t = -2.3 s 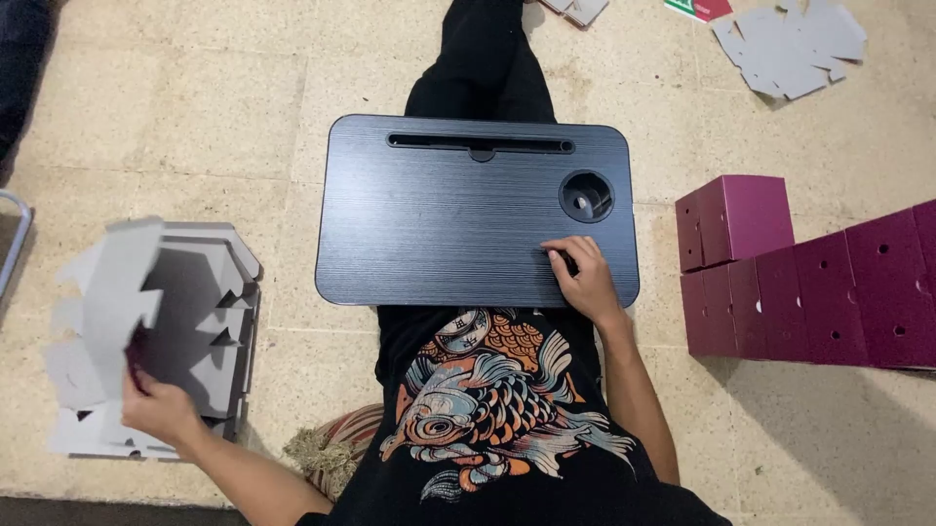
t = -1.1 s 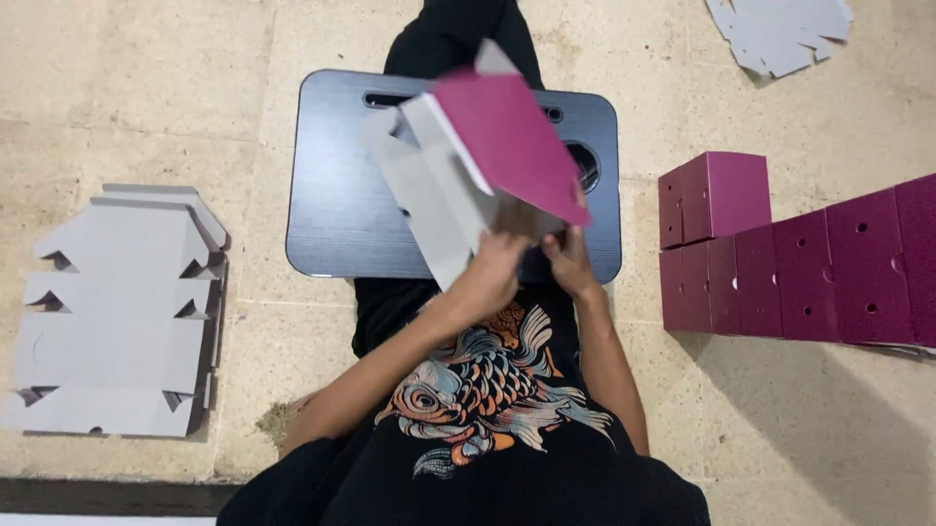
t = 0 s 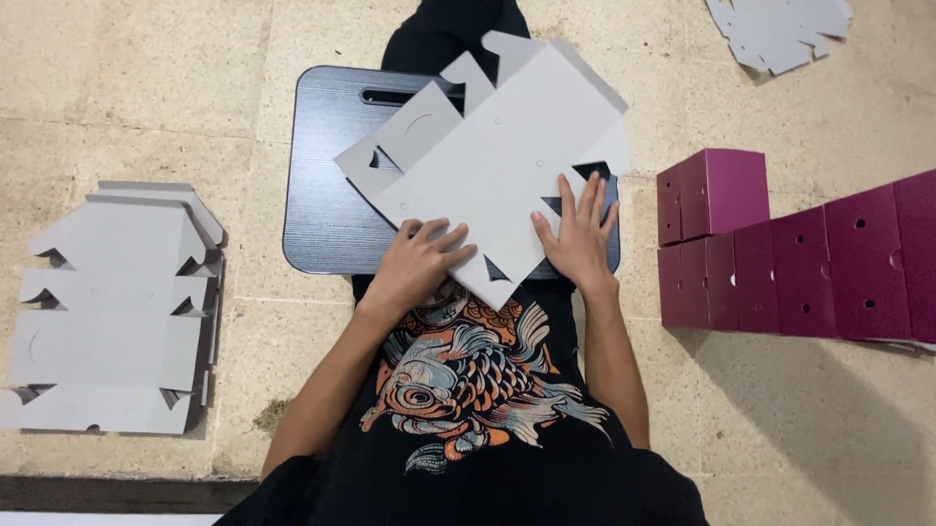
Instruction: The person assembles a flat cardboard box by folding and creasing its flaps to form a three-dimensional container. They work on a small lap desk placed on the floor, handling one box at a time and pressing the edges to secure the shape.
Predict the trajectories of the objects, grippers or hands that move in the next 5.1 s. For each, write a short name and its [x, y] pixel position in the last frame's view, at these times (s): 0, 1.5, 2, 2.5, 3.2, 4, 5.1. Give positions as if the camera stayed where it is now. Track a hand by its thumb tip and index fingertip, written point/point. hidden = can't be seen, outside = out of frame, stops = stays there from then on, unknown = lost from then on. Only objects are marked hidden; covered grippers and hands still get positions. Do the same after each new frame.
grey and magenta cardboard box blank: [490, 168] [474, 235] [476, 230] [474, 212] [478, 231] [474, 240] [476, 241]
dark lap desk: [452, 172] [452, 172] [451, 172] [450, 152] [453, 157] stops
left hand: [451, 265]/[475, 251] [468, 196]/[469, 153] [469, 191]/[470, 147] [470, 172]/[473, 127] [471, 210]/[464, 163] [480, 195]/[478, 146] [479, 186]/[483, 136]
right hand: [534, 214]/[563, 176] [558, 202]/[560, 186] [581, 173]/[613, 173] [594, 154]/[613, 155] [594, 153]/[622, 136] [490, 152]/[501, 123] [497, 136]/[487, 112]

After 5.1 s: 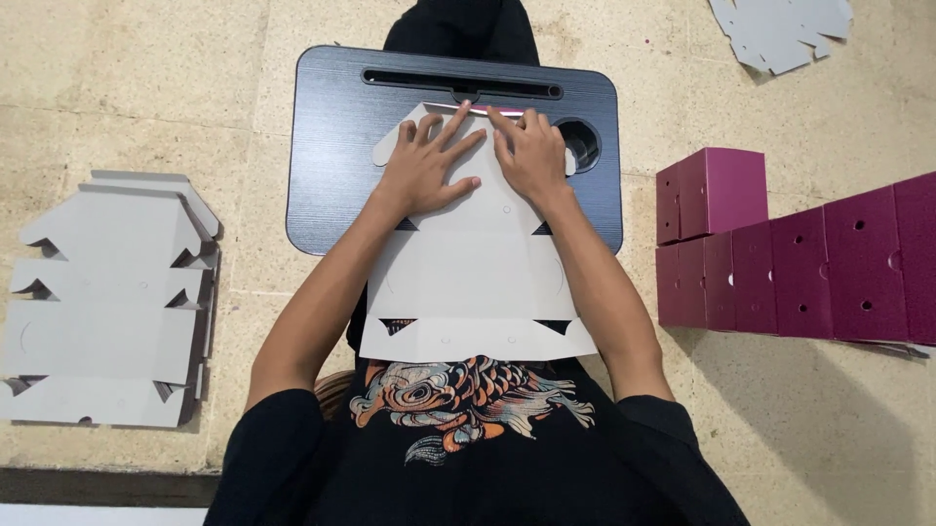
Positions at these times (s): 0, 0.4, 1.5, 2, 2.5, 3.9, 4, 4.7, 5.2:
grey and magenta cardboard box blank: [475, 237] [475, 236] [473, 235] [472, 234] [474, 235] [474, 235] [473, 235] [450, 230] [449, 229]
left hand: [480, 181]/[484, 131] [451, 160]/[439, 115] [447, 159]/[429, 113] [450, 160]/[431, 112] [446, 157]/[433, 114] [440, 149]/[423, 102] [439, 149]/[423, 103] [428, 155]/[431, 123] [491, 185]/[498, 157]
right hand: [498, 132]/[488, 107] [512, 137]/[515, 123] [508, 137]/[511, 125] [451, 133]/[450, 108] [522, 136]/[523, 122] [517, 138]/[520, 122] [519, 143]/[523, 123] [563, 142]/[551, 144] [556, 147]/[552, 153]

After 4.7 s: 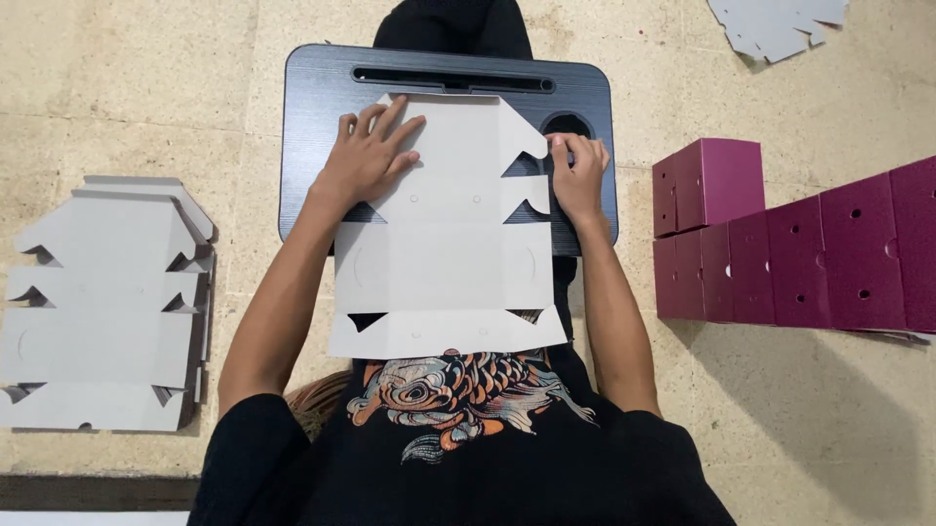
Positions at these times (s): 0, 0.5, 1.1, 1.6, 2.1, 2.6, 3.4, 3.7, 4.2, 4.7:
left hand: [420, 153]/[422, 120] [484, 182]/[491, 153] [491, 182]/[502, 153] [479, 177]/[502, 156] [474, 153]/[482, 127] [473, 158]/[485, 127] [470, 159]/[488, 123] [472, 159]/[488, 121] [479, 163]/[489, 121] [482, 163]/[489, 121]
right hand: [555, 137]/[545, 139] [550, 142]/[546, 148] [563, 137]/[549, 153] [529, 155]/[523, 149] [509, 178]/[509, 182] [516, 140]/[507, 137] [511, 165]/[520, 169] [514, 183]/[504, 176] [505, 127]/[498, 120] [503, 143]/[496, 141]

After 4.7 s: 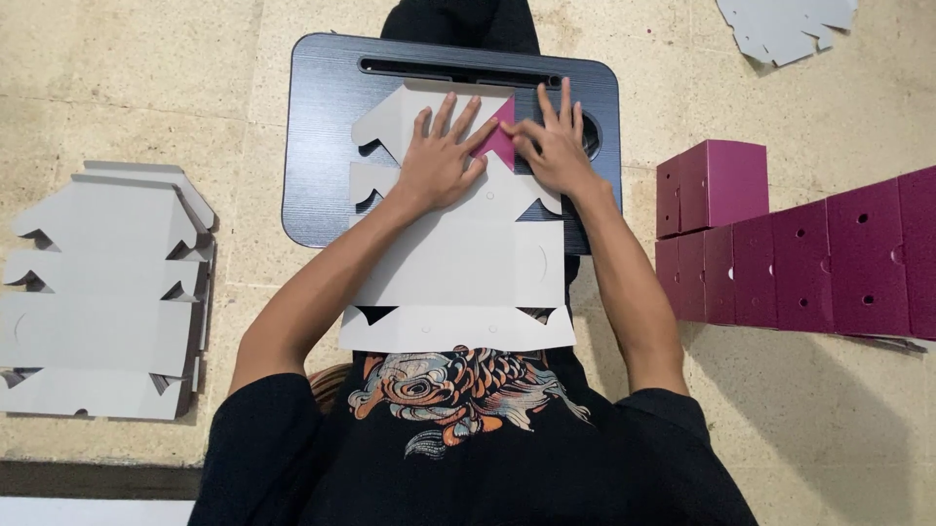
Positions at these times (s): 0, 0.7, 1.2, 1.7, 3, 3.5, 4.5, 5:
left hand: [489, 158]/[497, 115] [493, 165]/[497, 116] [494, 164]/[499, 117] [493, 165]/[499, 117] [495, 167]/[499, 120] [492, 155]/[481, 100] [470, 136]/[477, 113] [385, 125]/[350, 122]
right hand: [511, 138]/[503, 135] [520, 131]/[501, 118] [513, 126]/[503, 100] [521, 160]/[508, 165] [503, 166]/[528, 87] [502, 139]/[523, 93] [451, 185]/[463, 148] [459, 178]/[457, 140]

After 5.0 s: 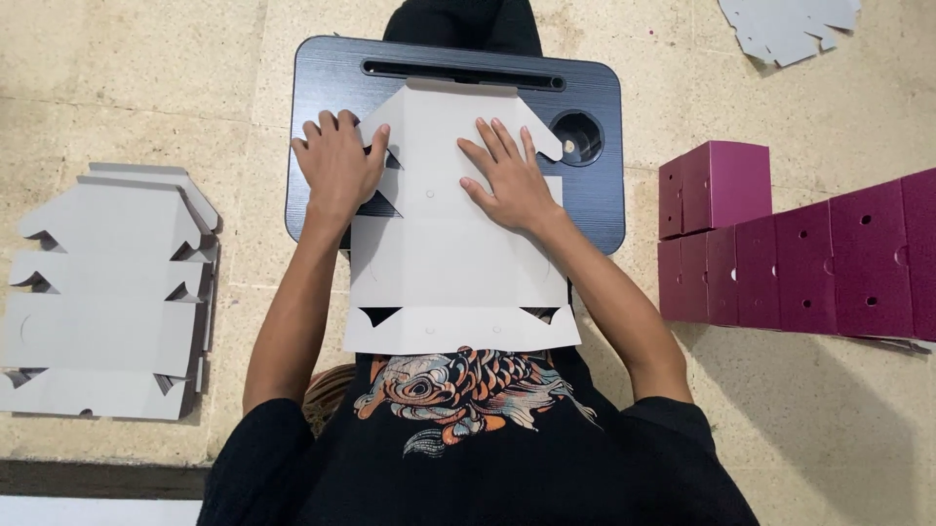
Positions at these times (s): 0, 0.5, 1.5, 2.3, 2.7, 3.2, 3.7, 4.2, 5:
left hand: [386, 128]/[351, 124] [426, 163]/[423, 136] [408, 162]/[392, 108] [412, 154]/[349, 50] [415, 103]/[331, 26] [420, 81]/[326, 21] [419, 172]/[374, 54] [416, 147]/[371, 37] [411, 85]/[400, 35]
right hand: [460, 180]/[458, 142] [461, 183]/[442, 150] stops

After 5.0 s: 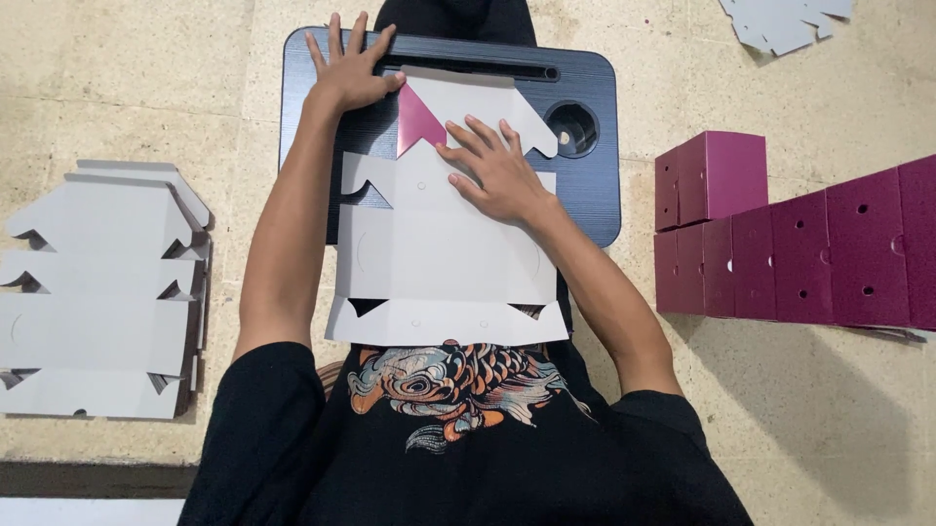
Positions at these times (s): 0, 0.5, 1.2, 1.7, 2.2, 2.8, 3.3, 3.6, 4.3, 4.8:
left hand: [405, 77]/[392, 26] [409, 103]/[390, 35] [406, 166]/[392, 45] [406, 95]/[405, 39] [410, 110]/[395, 45] [411, 161]/[387, 53] [409, 94]/[394, 35] [406, 75]/[397, 34] [415, 135]/[388, 37] [409, 182]/[396, 61]

